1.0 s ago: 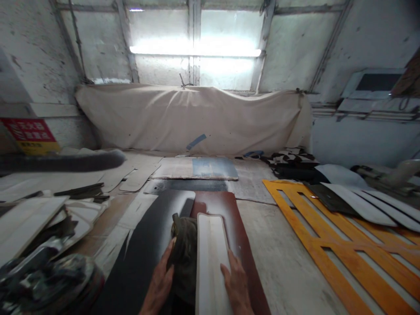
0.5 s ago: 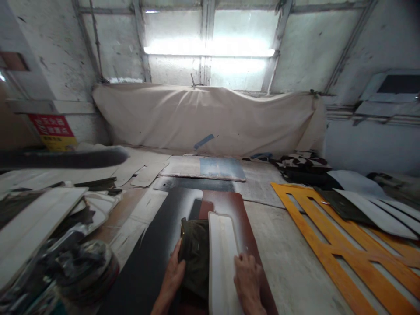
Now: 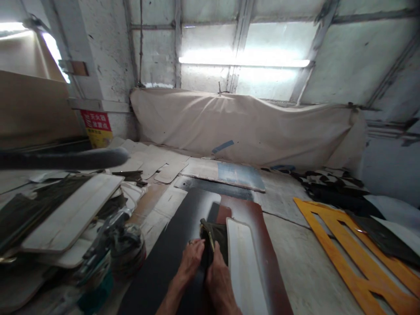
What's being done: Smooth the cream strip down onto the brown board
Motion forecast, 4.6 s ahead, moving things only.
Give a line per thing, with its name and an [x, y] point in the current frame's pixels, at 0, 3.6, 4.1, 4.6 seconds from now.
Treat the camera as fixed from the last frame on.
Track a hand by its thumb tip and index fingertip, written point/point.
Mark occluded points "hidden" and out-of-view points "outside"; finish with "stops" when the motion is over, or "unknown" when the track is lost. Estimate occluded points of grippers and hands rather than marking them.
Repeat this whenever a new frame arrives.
cream strip with attached olive fabric: [236, 261] [246, 266] [245, 259] hidden
black board with white overspray: [176, 247] [203, 248] [198, 261] [203, 262]
left hand: [202, 248]/[205, 243] [176, 254]/[173, 241] [175, 264]/[173, 254] [177, 262]/[175, 249]

